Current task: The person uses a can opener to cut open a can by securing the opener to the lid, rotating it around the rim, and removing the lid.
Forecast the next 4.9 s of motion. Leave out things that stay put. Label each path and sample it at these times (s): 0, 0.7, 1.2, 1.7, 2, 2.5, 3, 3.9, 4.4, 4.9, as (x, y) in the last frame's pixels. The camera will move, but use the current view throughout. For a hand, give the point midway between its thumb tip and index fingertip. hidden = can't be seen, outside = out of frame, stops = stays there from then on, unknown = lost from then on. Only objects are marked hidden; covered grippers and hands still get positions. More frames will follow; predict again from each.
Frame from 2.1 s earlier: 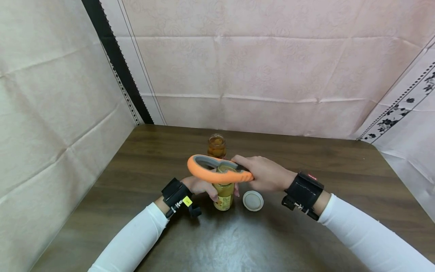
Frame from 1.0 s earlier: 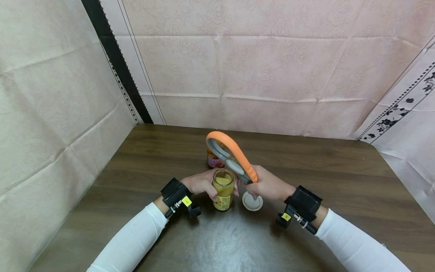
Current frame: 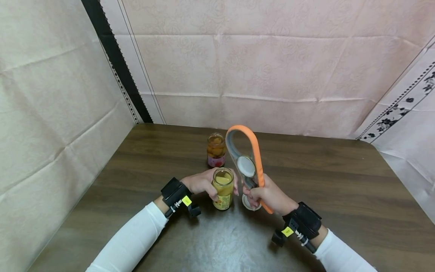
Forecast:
orange and gray jar opener: (250, 165) (259, 163) (261, 163) (265, 161) (266, 160) (270, 157) (278, 153) (282, 151) stops
glass jar with yellow contents and yellow label: (223, 190) (224, 189) (226, 188) (228, 184) (230, 180) (236, 172) (243, 167) (257, 159) (260, 155) (261, 154)
round white jar lid: (246, 166) (256, 160) (259, 159) (263, 157) (264, 156) (268, 153) (276, 149) (280, 147) stops
left hand: (225, 193) (227, 192) (232, 189) (237, 181) (239, 175) (245, 164) (251, 158) (263, 152) (266, 149) (266, 147)
right hand: (248, 194) (251, 188) (255, 188) (257, 184) (258, 183) (260, 180) (266, 176) (271, 175) stops

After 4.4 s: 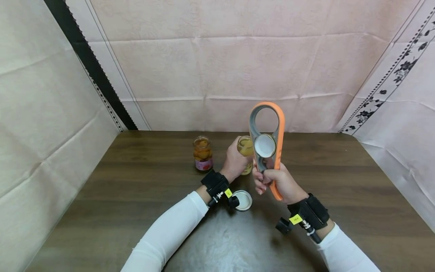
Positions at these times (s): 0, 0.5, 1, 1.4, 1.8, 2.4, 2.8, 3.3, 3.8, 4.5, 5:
orange and gray jar opener: (267, 150) (268, 150) (266, 151) (265, 151) (265, 152) (266, 152) (267, 153) (264, 157) (254, 170) (268, 198) (280, 202)
round white jar lid: (265, 146) (265, 145) (264, 146) (263, 147) (263, 148) (264, 147) (265, 148) (262, 152) (253, 165) (265, 193) (278, 194)
left hand: (252, 148) (252, 146) (252, 147) (250, 146) (249, 144) (245, 146) (241, 151) (235, 165) (226, 175) (220, 178) (221, 179)
right hand: (257, 173) (258, 173) (257, 175) (256, 175) (256, 176) (256, 176) (255, 177) (252, 179) (245, 192) (268, 217) (280, 221)

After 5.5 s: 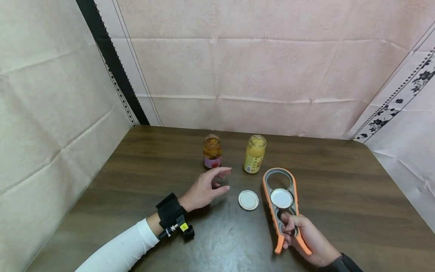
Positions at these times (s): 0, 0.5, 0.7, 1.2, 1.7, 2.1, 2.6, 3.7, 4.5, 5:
orange and gray jar opener: (283, 206) (282, 210) (283, 209) (283, 209) (281, 211) (284, 211) (282, 211) (287, 206) (298, 193) (306, 180)
round white jar lid: (281, 198) (279, 201) (281, 200) (281, 201) (280, 202) (283, 202) (284, 208) stops
right hand: (282, 225) (282, 226) (282, 227) (281, 228) (279, 226) (279, 229) (280, 232) (284, 223) (289, 214) (299, 193)

